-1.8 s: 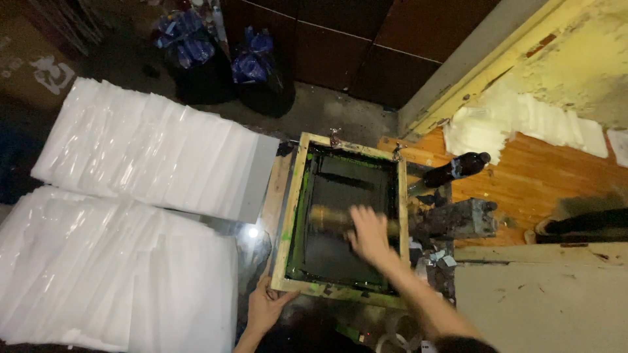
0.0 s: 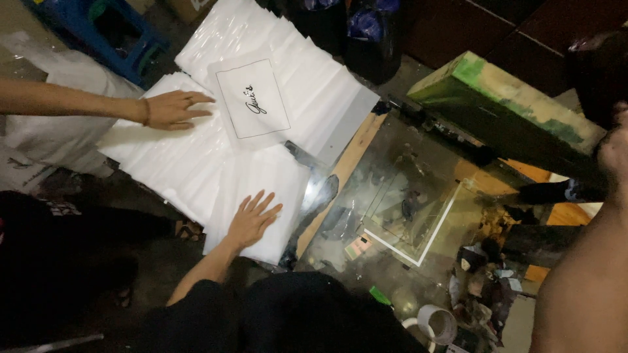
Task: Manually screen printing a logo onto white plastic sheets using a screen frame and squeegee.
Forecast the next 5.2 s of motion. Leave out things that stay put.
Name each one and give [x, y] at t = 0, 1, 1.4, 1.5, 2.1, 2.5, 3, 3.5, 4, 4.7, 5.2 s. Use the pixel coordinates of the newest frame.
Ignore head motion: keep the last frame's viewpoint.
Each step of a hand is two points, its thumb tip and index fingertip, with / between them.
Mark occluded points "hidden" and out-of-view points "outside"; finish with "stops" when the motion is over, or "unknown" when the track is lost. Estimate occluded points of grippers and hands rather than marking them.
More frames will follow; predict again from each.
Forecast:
wooden squeegee: [601, 64] [609, 88] [611, 82] [607, 82] [602, 87] [601, 89] [518, 179] [450, 152] [399, 247] [414, 212] [421, 215]
wooden screen printing frame: [515, 118] [532, 126] [533, 120] [534, 122] [531, 128] [528, 127] [466, 172] [413, 202] [418, 198] [416, 193] [422, 194]
white plastic sheet: [257, 204] [413, 201] [410, 198] [408, 197] [408, 200] [409, 201] [408, 226] hidden hidden hidden hidden
left hand: [274, 222]/[283, 207] [414, 199]/[420, 184] [409, 198]/[403, 182] [409, 191]/[399, 182] [395, 205]/[396, 180] [397, 207]/[397, 181] [381, 213]/[372, 189] [347, 245]/[341, 227] [348, 243]/[343, 231] [345, 240]/[336, 231] [351, 240]/[342, 226]
right hand: [613, 130]/[614, 102] [596, 104]/outside [596, 103]/outside [596, 103]/outside [590, 108]/outside [587, 108]/outside [531, 198]/[543, 187] [449, 166]/[448, 141] [406, 256]/[399, 229] [406, 228]/[414, 202] [420, 225]/[419, 207]

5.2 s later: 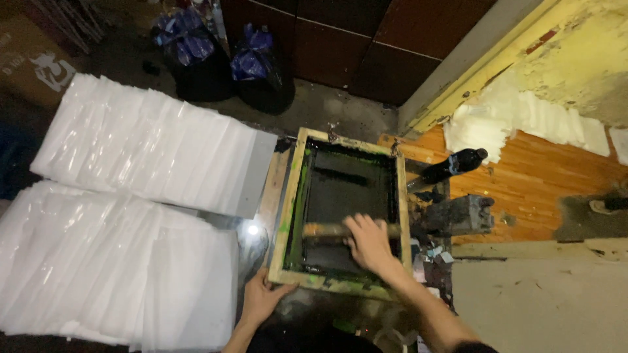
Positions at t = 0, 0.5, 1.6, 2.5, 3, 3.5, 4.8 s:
wooden squeegee: [349, 232] [434, 125] [438, 76] [423, 95] [391, 184] [353, 164] [349, 225]
wooden screen printing frame: [343, 213] [393, 163] [385, 128] [392, 137] [364, 188] [340, 212] [343, 208]
white plastic sheet: hidden [342, 226] [130, 219] [130, 219] hidden hidden hidden
white plastic sheet: hidden hidden [193, 292] [337, 219] [340, 245] hidden hidden
left hand: [294, 284]/[283, 272] [305, 232]/[298, 237] [220, 295]/[219, 267] [360, 234]/[359, 212] [326, 235]/[313, 214] [291, 283]/[281, 272] [293, 281]/[281, 273]
right hand: [352, 242]/[345, 226] [444, 154]/[446, 120] [445, 101]/[459, 70] [427, 113]/[442, 87] [407, 196]/[409, 178] [347, 178]/[351, 158] [349, 232]/[347, 213]

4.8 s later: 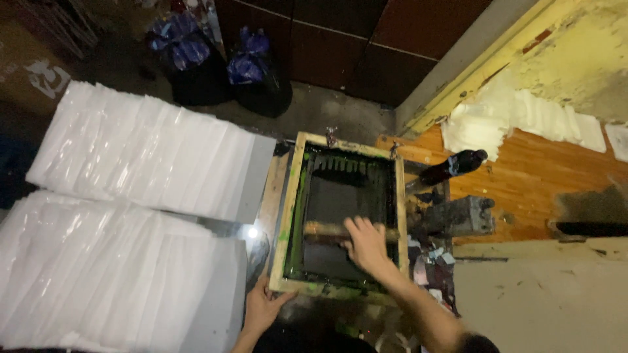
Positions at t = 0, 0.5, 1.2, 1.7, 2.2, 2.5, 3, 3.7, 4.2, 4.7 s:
wooden squeegee: [349, 233] [440, 137] [451, 75] [452, 96] [454, 102] [440, 101] [445, 95] [440, 98] [363, 250] [348, 192]
wooden screen printing frame: [343, 216] [391, 172] [386, 127] [410, 138] [407, 133] [400, 142] [400, 134] [401, 136] [349, 211] [340, 216]
white plastic sheet: hidden [340, 229] [162, 221] [162, 221] [162, 221] [162, 221] hidden hidden hidden hidden
white plastic sheet: hidden hidden [199, 301] [212, 300] [321, 279] [322, 235] [332, 224] [338, 225] hidden hidden
left hand: [294, 290]/[282, 282] [306, 235]/[298, 234] [193, 281]/[174, 256] [261, 282]/[265, 259] [324, 247]/[326, 250] [357, 228]/[352, 204] [321, 252]/[317, 222] [328, 252]/[323, 222] [299, 288]/[283, 262] [290, 290]/[281, 288]
right hand: [349, 240]/[348, 221] [446, 158]/[452, 137] [456, 97]/[472, 101] [445, 102]/[467, 77] [440, 102]/[463, 91] [436, 112]/[460, 84] [434, 106]/[459, 81] [436, 109]/[458, 80] [369, 253]/[368, 236] [343, 209]/[348, 184]

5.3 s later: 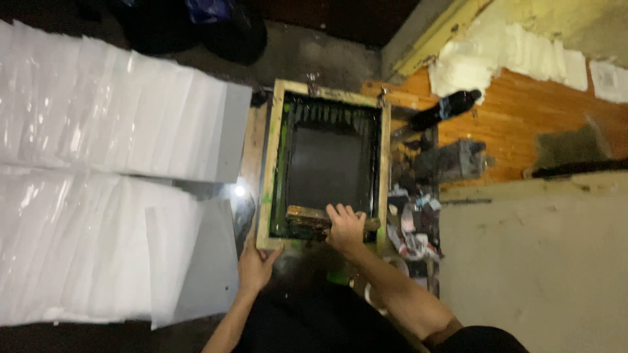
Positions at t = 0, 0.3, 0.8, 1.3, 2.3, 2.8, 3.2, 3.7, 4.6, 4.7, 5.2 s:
wooden squeegee: [330, 220] [336, 125] [381, 181] [449, 51] outside [439, 12] [442, 14] [398, 149] [335, 208] [336, 208] [333, 123]
wooden screen printing frame: [326, 167] [327, 168] [349, 151] [390, 106] [373, 60] [388, 72] [390, 69] [351, 143] [327, 165] stops
white plastic sheet: hidden hidden [326, 224] [326, 181] [112, 173] [112, 173] [112, 173] hidden hidden hidden hidden
white plastic sheet: hidden hidden hidden [197, 257] [200, 263] [311, 181] [322, 176] [324, 219] stops
left hand: [283, 244]/[262, 239] [279, 246]/[262, 237] [289, 209]/[282, 193] [290, 208]/[281, 209] [233, 266]/[229, 240] [339, 201]/[337, 178] [349, 192]/[347, 171] [309, 207]/[290, 185] [281, 246]/[269, 239] [281, 247]/[265, 247] [278, 247]/[264, 239]
right hand: [329, 225]/[329, 209] [330, 143]/[334, 117] [396, 199]/[395, 174] [452, 85]/[469, 50] [456, 37]/[459, 19] [445, 45]/[474, 1] [447, 41]/outside [416, 161]/[417, 146] [334, 224]/[334, 199] [336, 223]/[337, 200] [338, 133]/[332, 115]

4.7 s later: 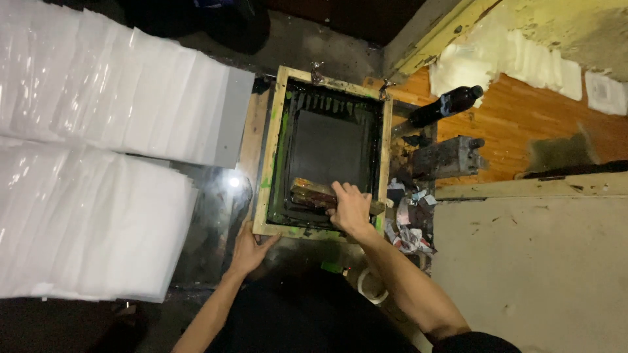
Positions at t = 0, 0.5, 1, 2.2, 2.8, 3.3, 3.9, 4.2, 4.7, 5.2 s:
wooden squeegee: [334, 199] [335, 114] [378, 177] outside outside outside outside outside outside [419, 56]
wooden screen printing frame: [327, 157] [325, 158] [346, 139] [383, 37] [409, 43] [415, 36] [406, 40] [403, 37] [400, 37] [374, 87]
white plastic sheet: [323, 207] [323, 207] [323, 207] [106, 151] [107, 149] [107, 149] hidden hidden hidden hidden
white plastic sheet: hidden hidden hidden hidden [240, 116] [240, 107] [319, 165] [324, 160] [324, 160] [332, 164]
left hand: [278, 235]/[262, 234] [274, 235]/[261, 227] [296, 202]/[281, 188] [72, 197]/[41, 204] [227, 108]/[216, 84] [249, 101]/[234, 109] [320, 155]/[297, 132] [325, 149]/[307, 126] [327, 147]/[309, 124] [312, 164]/[298, 147]
right hand: [333, 214]/[335, 191] [339, 125]/[334, 106] [395, 193]/[394, 171] outside [471, 6]/outside [465, 3]/outside [457, 8]/outside [452, 9]/outside [452, 12]/outside [430, 94]/[440, 64]

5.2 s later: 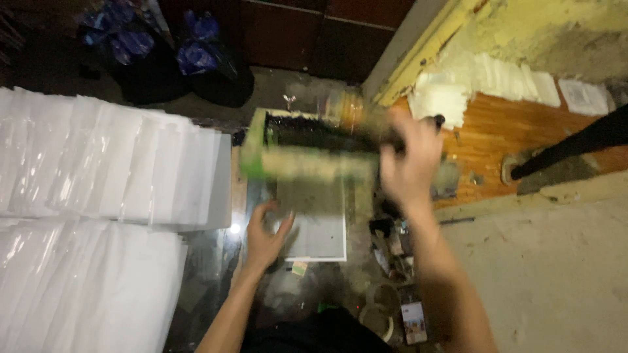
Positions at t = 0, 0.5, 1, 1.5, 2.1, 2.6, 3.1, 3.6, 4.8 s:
wooden squeegee: [368, 120] [320, 146] [315, 220] [321, 229] [310, 155] [352, 202] [380, 72] [388, 62] [375, 71]
wooden screen printing frame: [334, 149] [311, 206] [309, 200] [308, 201] [307, 202] [321, 178] [349, 129] [338, 120] [347, 124]
white plastic sheet: [311, 218] [311, 218] [311, 218] [311, 218] [311, 218] [311, 218] [307, 211] [72, 222] [86, 204]
left hand: [292, 220]/[277, 205] [270, 281]/[259, 272] [270, 278]/[262, 277] [269, 281]/[249, 281] [266, 280]/[253, 282] [267, 236]/[263, 218] [266, 241]/[267, 247] [90, 262]/[59, 269] [311, 204]/[302, 184]
right hand: [385, 150]/[387, 125] [327, 156]/[316, 137] [322, 231]/[310, 215] [322, 245]/[321, 224] [308, 170]/[310, 149] [370, 219]/[362, 192] [395, 107]/[404, 71] [397, 88]/[411, 62] [375, 90]/[396, 64]

